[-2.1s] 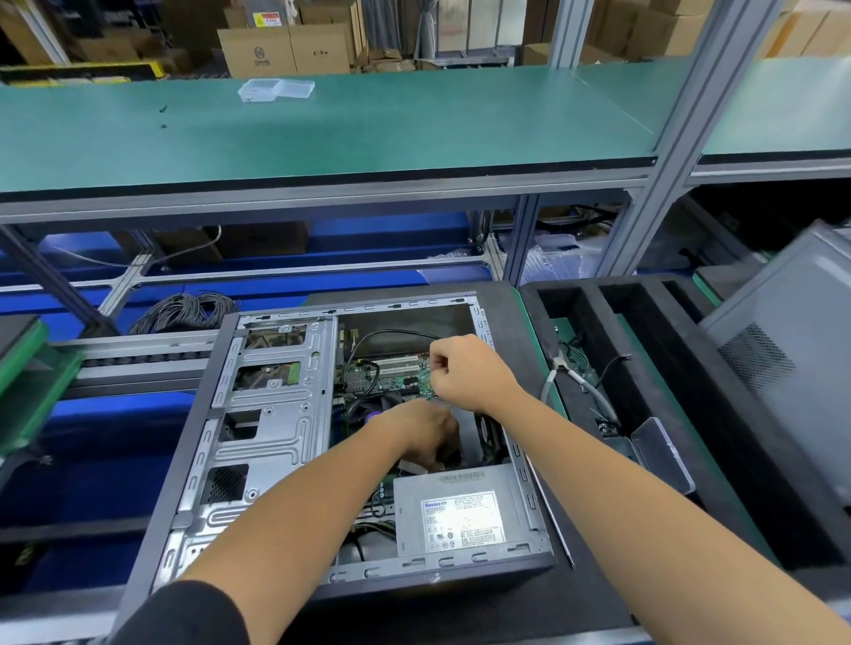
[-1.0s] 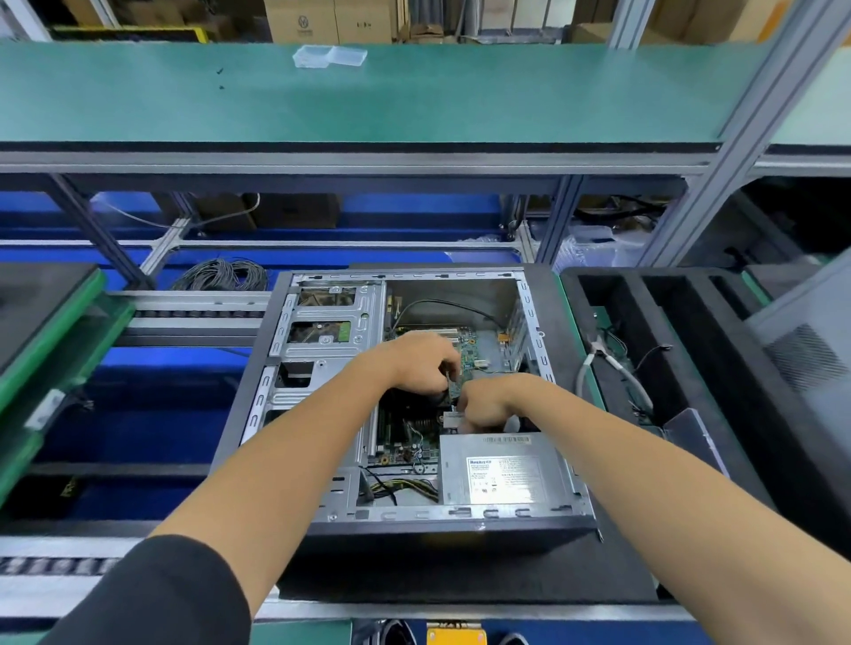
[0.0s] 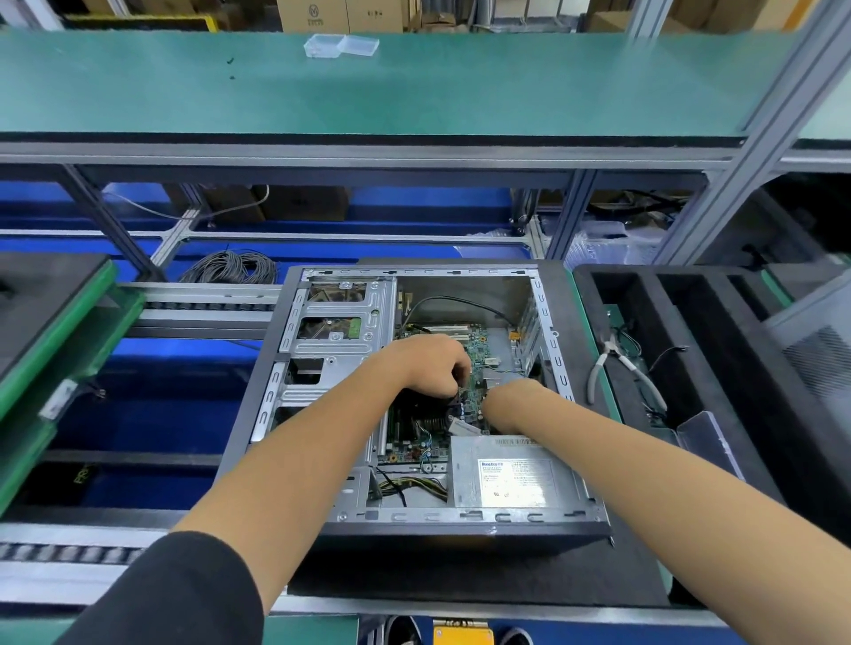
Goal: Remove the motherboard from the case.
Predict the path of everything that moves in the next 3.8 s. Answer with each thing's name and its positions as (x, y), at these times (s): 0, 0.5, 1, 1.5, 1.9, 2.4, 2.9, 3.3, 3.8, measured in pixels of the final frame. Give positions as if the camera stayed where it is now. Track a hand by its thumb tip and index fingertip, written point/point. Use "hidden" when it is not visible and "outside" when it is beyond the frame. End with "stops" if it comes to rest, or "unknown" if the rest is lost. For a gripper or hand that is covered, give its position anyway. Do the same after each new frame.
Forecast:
left hand: (447, 382)/(460, 385) (448, 377)/(457, 373) (466, 386)/(459, 368) (432, 434)/(459, 362) (446, 426)/(458, 357) (432, 415)/(444, 358) (420, 384)/(427, 355) (424, 384)/(429, 354) (425, 376)/(429, 354)
right hand: (508, 412)/(502, 418) (473, 426)/(485, 435) (500, 387)/(496, 365) (506, 409)/(505, 408) (512, 414)/(503, 407) (509, 412)/(510, 412) (481, 373)/(486, 385) (474, 375)/(503, 316) (465, 382)/(473, 387)

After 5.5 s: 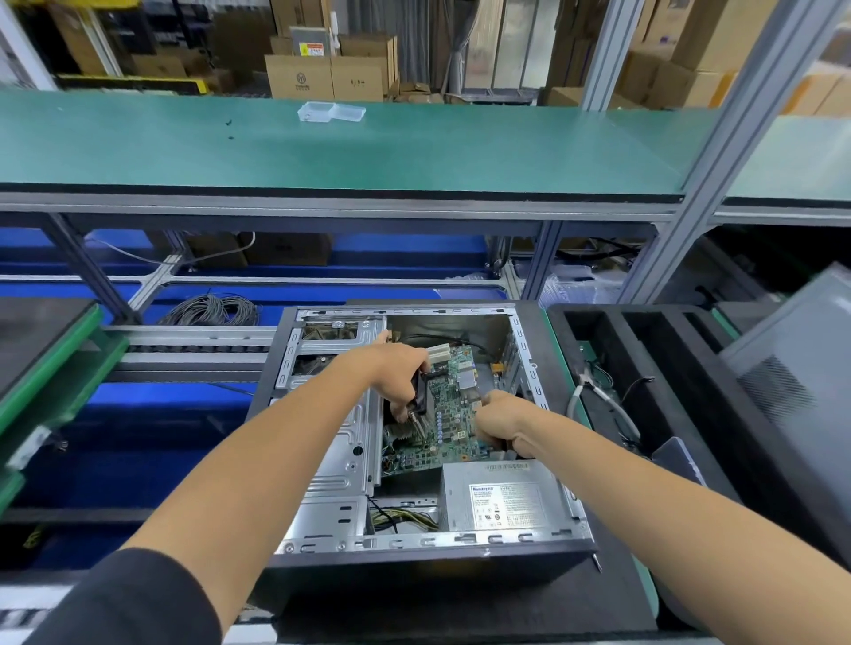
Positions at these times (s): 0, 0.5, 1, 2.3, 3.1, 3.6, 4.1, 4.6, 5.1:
black cable with orange connector: (443, 338) (443, 338) (443, 338) (464, 329) (481, 338) (483, 337) (483, 350) (457, 298) (415, 290)
left hand: (406, 411)/(426, 366) (405, 408)/(427, 369) (409, 417)/(428, 362) (461, 326)/(457, 313) (463, 341)/(460, 337) (463, 343)/(463, 338) (474, 343)/(480, 351) (436, 290)/(430, 295) (376, 315)/(395, 304)
right hand: (480, 424)/(476, 424) (454, 398)/(467, 396) (445, 374)/(473, 380) (451, 385)/(472, 389) (451, 385)/(469, 392) (448, 389)/(468, 396) (448, 390)/(466, 398) stops

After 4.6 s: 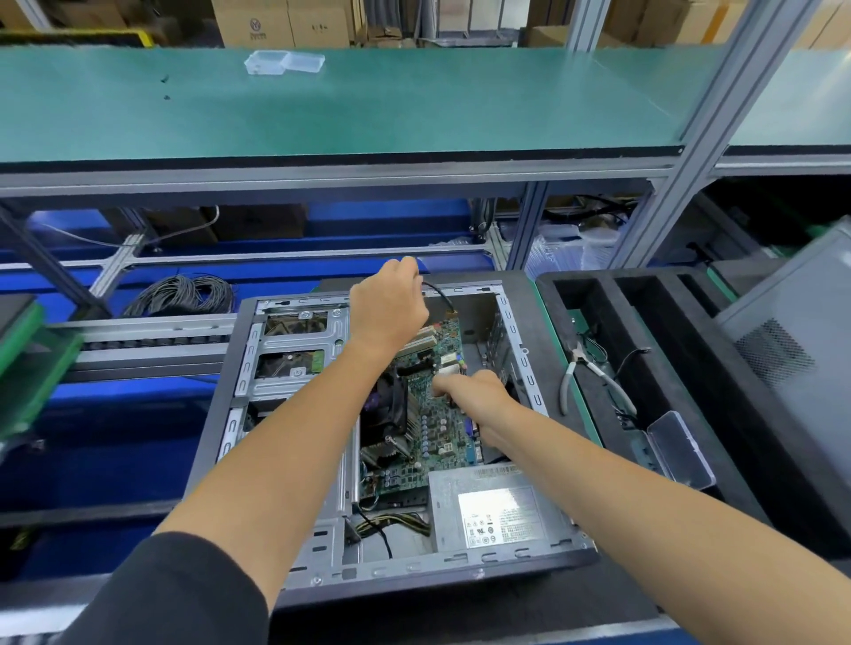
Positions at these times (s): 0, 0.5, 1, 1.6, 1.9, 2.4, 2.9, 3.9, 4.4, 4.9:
green motherboard with CPU fan: (412, 412) (412, 409) (417, 407) (418, 403) (418, 408) (418, 411) (420, 410) (432, 420) (429, 416) (432, 426)
black cable with orange connector: (433, 289) (382, 284) (389, 324) (389, 324) (389, 324) (389, 324) (389, 324) (389, 324) (414, 320) (409, 326)
left hand: (411, 274)/(405, 279) (344, 306)/(365, 293) (415, 430)/(416, 349) (398, 436)/(398, 360) (401, 434)/(400, 358) (402, 437)/(405, 364) (405, 436)/(409, 360) (430, 445)/(419, 397) (423, 449)/(435, 379) (428, 451)/(429, 385)
right hand: (432, 390)/(444, 390) (431, 392)/(444, 393) (434, 387)/(441, 386) (438, 376)/(449, 366) (441, 383)/(450, 381) (444, 391)/(464, 376) (445, 394)/(466, 377) (446, 391)/(487, 352) (454, 364)/(460, 370) (402, 347)/(395, 359)

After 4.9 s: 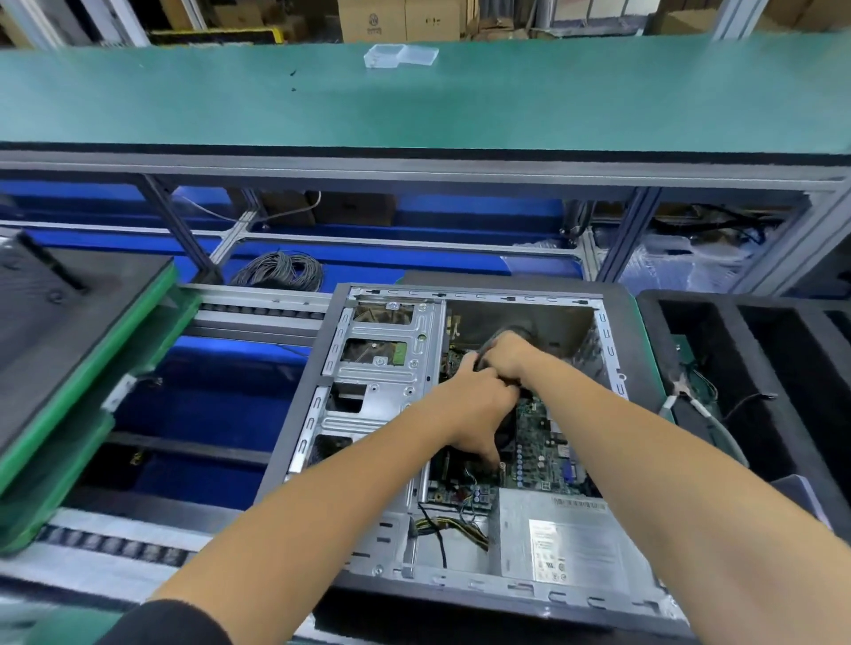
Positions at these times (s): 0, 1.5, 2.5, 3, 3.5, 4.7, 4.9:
green motherboard with CPU fan: (505, 439) (502, 432) (502, 422) (500, 417) (503, 419) (518, 413) (516, 408)
black cable with orange connector: (499, 332) (501, 312) stops
left hand: (499, 463)/(508, 395) (490, 469)/(496, 394) (481, 449)/(475, 386) (475, 448)/(477, 370) (474, 447)/(474, 384) (500, 430)/(522, 344) (490, 417)/(517, 337)
right hand: (483, 352)/(474, 362) (573, 369)/(556, 372) (516, 390)/(535, 383) (527, 388)/(549, 384) (528, 393)/(550, 390) (566, 378)/(590, 376) (563, 371)/(585, 367)

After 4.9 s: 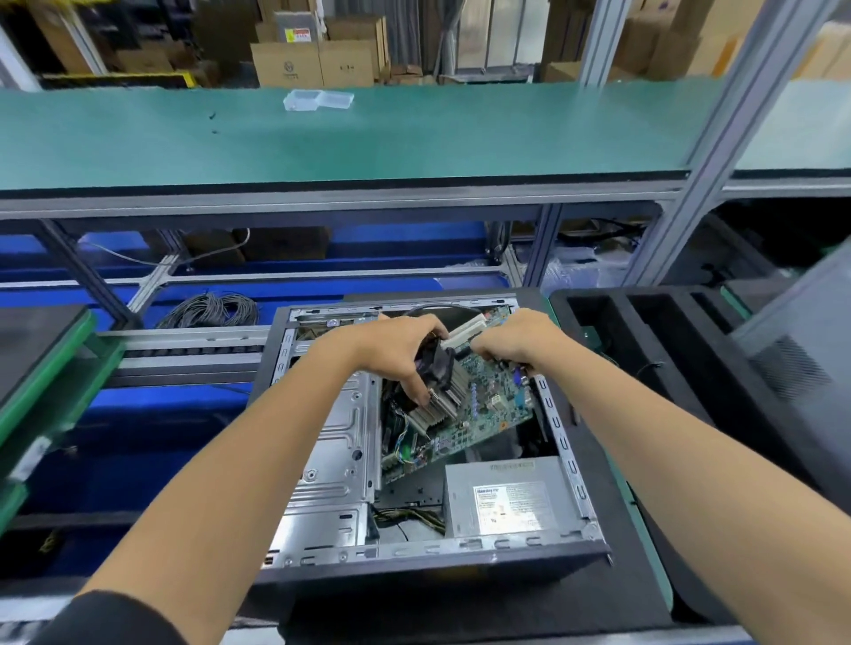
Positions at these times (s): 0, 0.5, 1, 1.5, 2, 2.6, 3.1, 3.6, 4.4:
green motherboard with CPU fan: (452, 392) (461, 393) (512, 366) (529, 383) (520, 382) (521, 382) (521, 380) (518, 381) (534, 345)
black cable with orange connector: (436, 307) (436, 307) (436, 307) (436, 307) (478, 296) (393, 343) (378, 320) (378, 320) hidden
left hand: (430, 403)/(446, 332) (433, 408)/(459, 341) (494, 377)/(508, 303) (541, 392)/(548, 317) (451, 303)/(445, 297) (377, 326)/(392, 338) (412, 373)/(412, 373) (441, 362)/(419, 362) (433, 312)/(430, 316)
right hand: (487, 354)/(503, 348) (486, 352)/(508, 353) (545, 319)/(562, 325) (581, 353)/(597, 353) (579, 354)/(594, 357) (582, 367)/(591, 368) (581, 364)/(590, 372) (586, 374)/(592, 370) (608, 334)/(617, 330)

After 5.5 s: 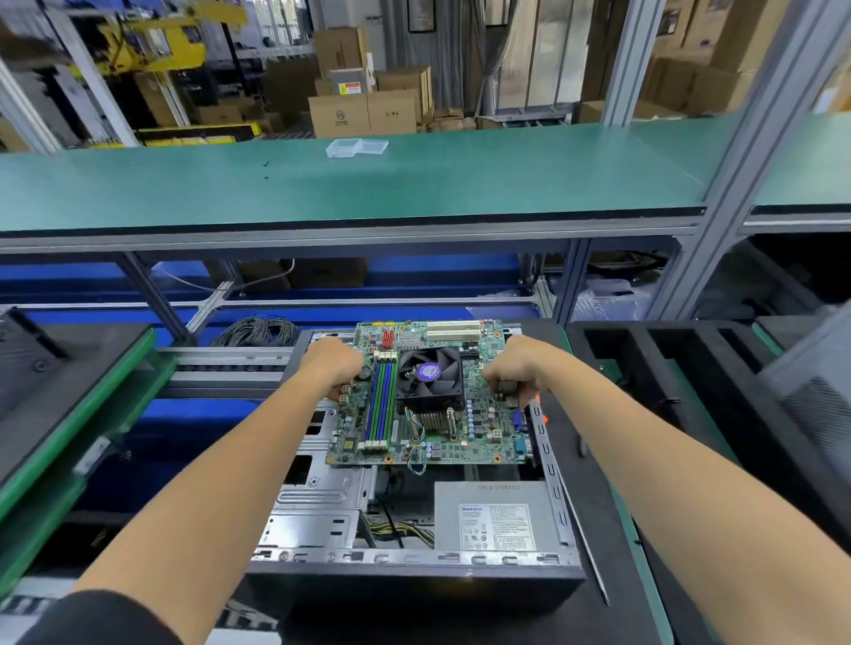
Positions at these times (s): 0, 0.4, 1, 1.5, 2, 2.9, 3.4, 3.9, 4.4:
green motherboard with CPU fan: (428, 394) (430, 394) (431, 392) (440, 378) (461, 351) (482, 342) (481, 341) (480, 329) (478, 312)
open desktop computer case: (412, 450) (412, 450) (413, 448) (422, 427) (447, 391) (467, 381) (466, 377) (468, 363) (466, 342)
left hand: (349, 360)/(347, 373) (348, 358)/(337, 366) (302, 367)/(283, 375) (306, 358)/(311, 353) (344, 330)/(340, 326) (370, 321)/(348, 314) (362, 327)/(348, 334) (371, 314)/(351, 326) (375, 296)/(359, 310)
right hand: (493, 380)/(500, 383) (503, 331)/(515, 336) (527, 362)/(529, 376) (533, 351)/(528, 350) (554, 333)/(554, 334) (571, 293)/(577, 295) (560, 319)/(562, 334) (560, 307)/(561, 325) (554, 293)/(554, 309)

